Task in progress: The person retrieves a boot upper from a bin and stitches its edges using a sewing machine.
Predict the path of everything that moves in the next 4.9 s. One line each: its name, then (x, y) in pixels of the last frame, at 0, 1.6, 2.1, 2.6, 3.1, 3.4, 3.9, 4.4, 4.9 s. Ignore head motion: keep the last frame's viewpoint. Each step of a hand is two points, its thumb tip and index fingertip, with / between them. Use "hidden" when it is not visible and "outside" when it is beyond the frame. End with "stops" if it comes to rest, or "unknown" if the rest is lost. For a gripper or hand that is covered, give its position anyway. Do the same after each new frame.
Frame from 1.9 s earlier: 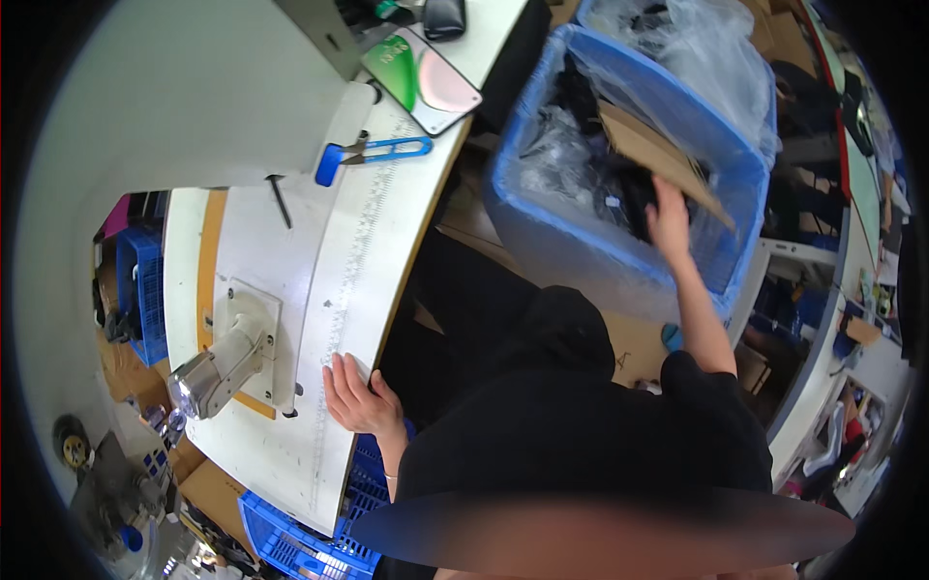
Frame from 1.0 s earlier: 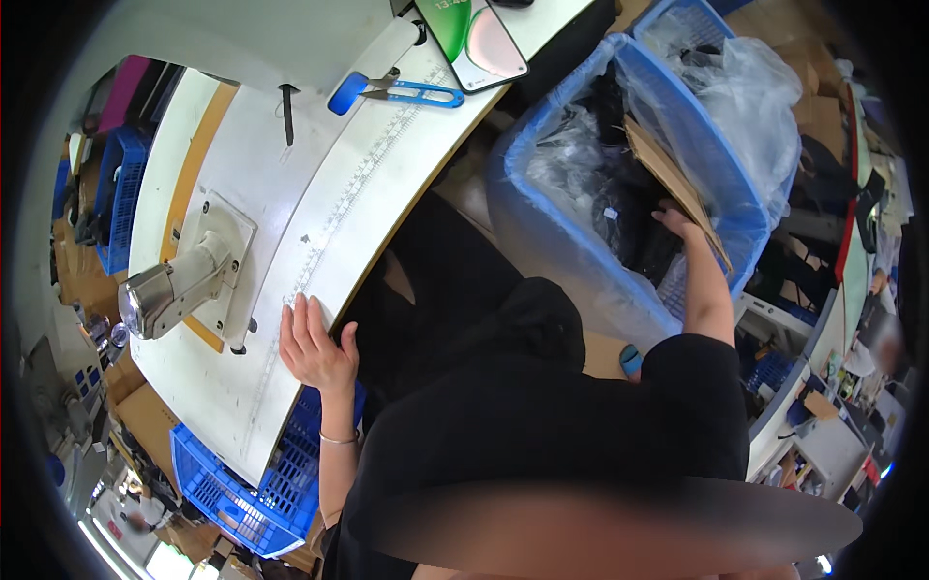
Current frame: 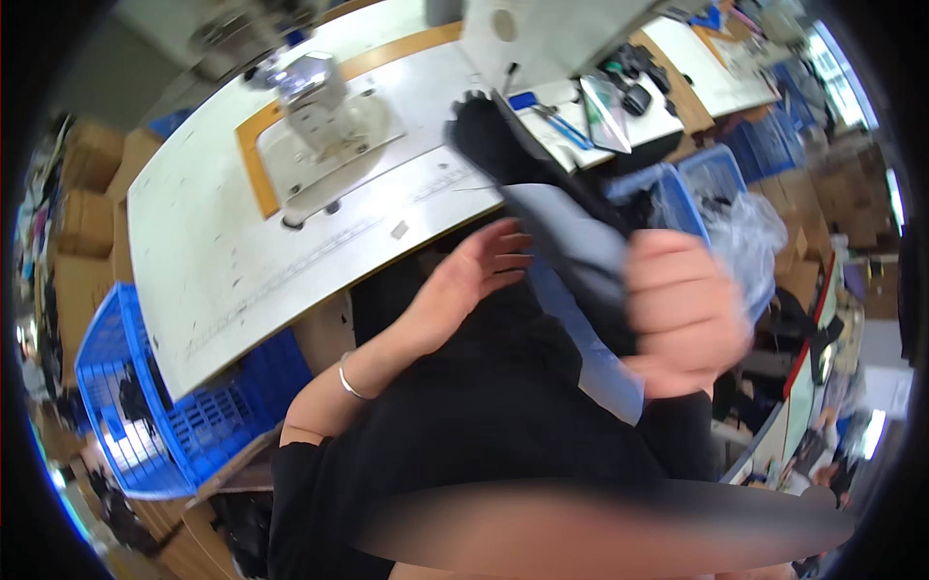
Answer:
black boot upper: (566, 225) (383, 261) (358, 266) (367, 259) (374, 267) (374, 269) (367, 267) stops
left hand: (479, 249)/(519, 226) (373, 253)/(325, 291) (324, 268)/(285, 304) (307, 221)/(295, 250) (343, 197)/(323, 220) (330, 180)/(327, 209) (342, 178)/(344, 166) (341, 184)/(338, 203) (328, 186)/(323, 208)
right hand: (620, 362)/(642, 341) (473, 163)/(484, 156) (444, 123)/(434, 126) (416, 131)/(407, 133) (375, 165)/(392, 145) (357, 149)/(381, 139) (364, 147)/(376, 141) (365, 157)/(383, 149) (369, 154)/(386, 156)

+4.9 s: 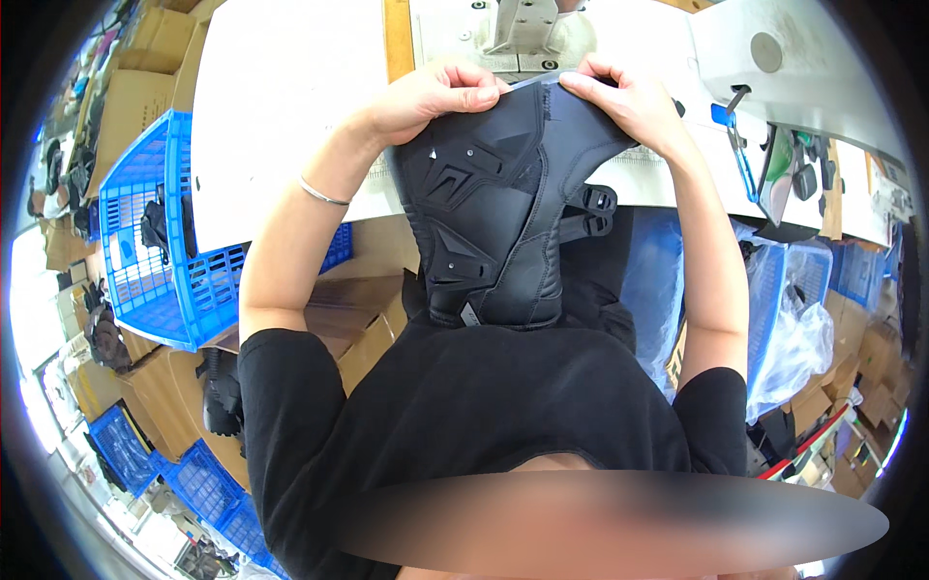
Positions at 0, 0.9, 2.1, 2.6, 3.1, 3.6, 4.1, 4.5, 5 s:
black boot upper: (493, 196) (495, 204) (493, 167) (472, 155) (463, 168) (470, 166) (470, 157) (474, 157) (484, 154)
left hand: (506, 95)/(486, 115) (530, 115)/(518, 130) outside outside outside outside outside outside outside
right hand: (565, 80)/(574, 88) (561, 82)/(571, 89) outside (598, 8)/outside (599, 15)/(614, 21) (607, 23)/(604, 6) outside outside outside

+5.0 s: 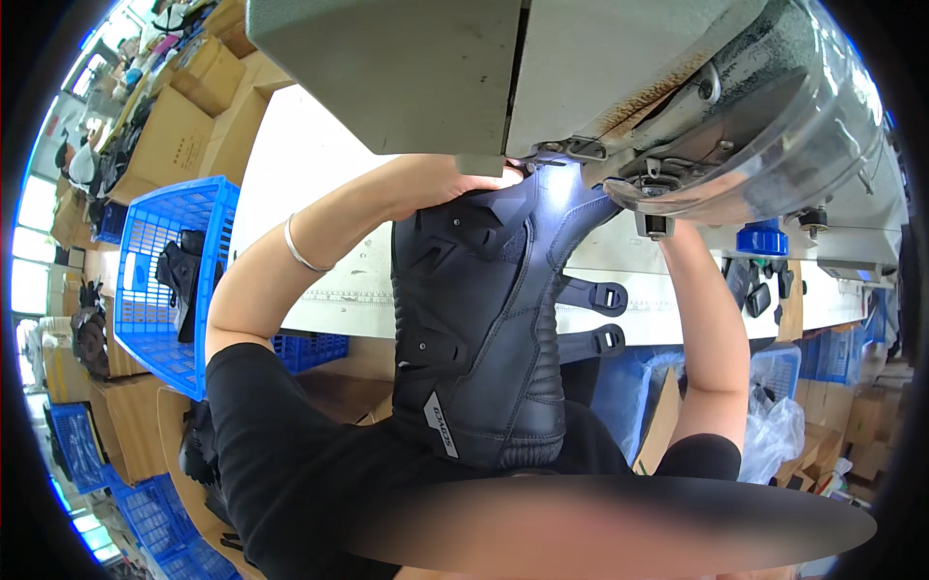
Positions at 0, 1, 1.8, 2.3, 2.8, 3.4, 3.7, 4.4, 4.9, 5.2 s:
black boot upper: (483, 304) (487, 309) (491, 309) (489, 305) (496, 301) (510, 299) (545, 298) (539, 297) (543, 308) (546, 309)
left hand: (514, 175)/(518, 169) (509, 200)/(523, 174) (515, 187)/(520, 170) (513, 172)/(528, 143) (512, 175)/(522, 150) (506, 140)/(532, 126) (508, 157)/(522, 154) (507, 171)/(510, 167) (496, 166)/(514, 177) (491, 169)/(520, 184)
right hand: (603, 166)/(607, 145) (624, 188)/(628, 168) (614, 179)/(626, 176) (575, 364)/(605, 234) (535, 398)/(534, 357) (556, 387)/(560, 338) (619, 360)/(613, 317) (607, 360)/(604, 325) (571, 215)/(593, 221) (553, 209)/(568, 222)

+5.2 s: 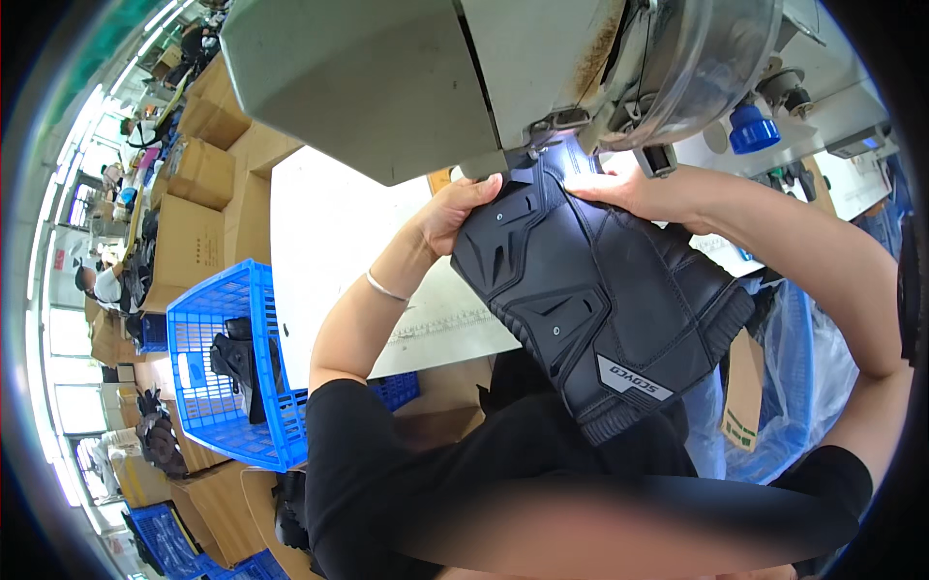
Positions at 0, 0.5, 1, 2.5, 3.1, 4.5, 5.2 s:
black boot upper: (592, 287) (593, 288) (597, 279) (611, 252) (620, 231) (607, 217) (611, 202)
left hand: (497, 172)/(529, 178) (519, 176)/(519, 172) (517, 173)/(516, 171) (499, 155)/(506, 145) (484, 144)/(493, 138) (476, 132)/(505, 135) (483, 171)/(503, 165)
right hand: (566, 189)/(586, 197) (561, 188)/(592, 175) (568, 181)/(594, 170) (598, 150)/(591, 135) (625, 135)/(612, 125) (657, 279)/(630, 266) (701, 250)/(676, 183)

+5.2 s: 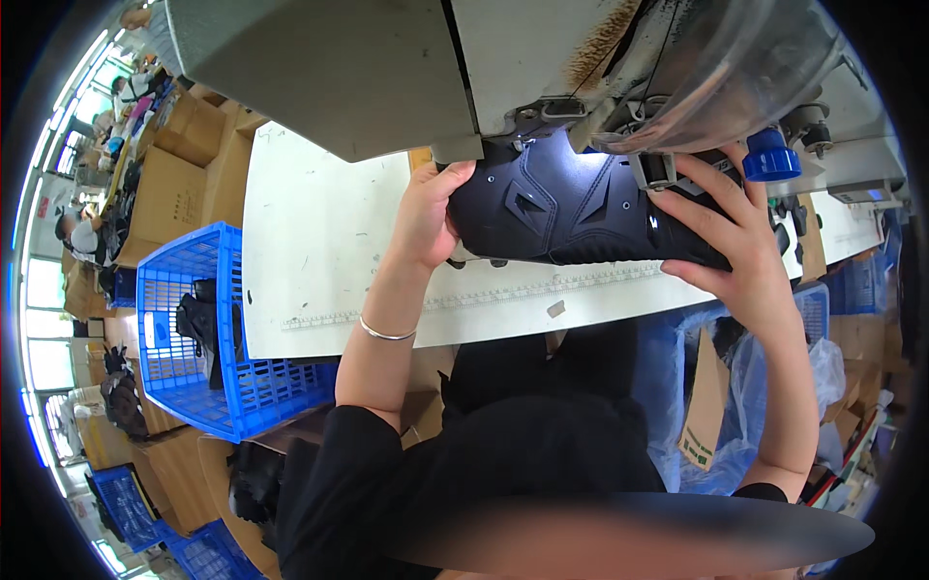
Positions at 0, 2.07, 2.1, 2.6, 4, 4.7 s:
black boot upper: (595, 206) (584, 186) (584, 185) (592, 182) (591, 183) (537, 179)
left hand: (465, 155)/(487, 152) (475, 152)/(490, 146) (480, 155)/(492, 147) (501, 166)/(501, 147) (506, 168)/(503, 145) (447, 119)/(449, 106)
right hand: (682, 269)/(668, 197) (692, 204)/(693, 167) (703, 201)/(706, 164) unknown

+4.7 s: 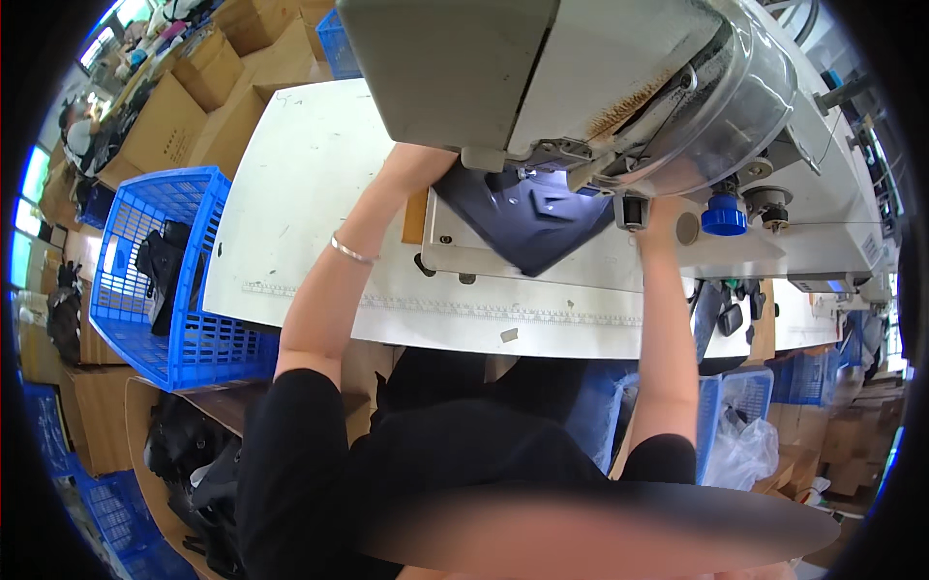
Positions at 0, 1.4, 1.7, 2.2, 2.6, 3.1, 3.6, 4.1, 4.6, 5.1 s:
black boot upper: (525, 210) (482, 216) (482, 209) (484, 213) (490, 210) (497, 209) (502, 223) (500, 227) (504, 226) (506, 220)
left hand: (461, 136)/(467, 125) (448, 240)/(471, 212) (449, 235)/(471, 208) (445, 219)/(469, 196) (447, 205)/(474, 185) (437, 186)/(462, 173) (445, 165)/(463, 145) (462, 295)/(477, 275) (456, 292)/(484, 270) (449, 286)/(487, 256)
right hand: (616, 180)/(618, 159) (578, 260)/(567, 251) (580, 257)/(569, 251) (572, 257)/(560, 251) (561, 261)/(551, 258) (542, 275)/(540, 291) (605, 246)/(604, 247) (574, 220)/(562, 187) (563, 206)/(568, 195) (575, 200)/(579, 194)

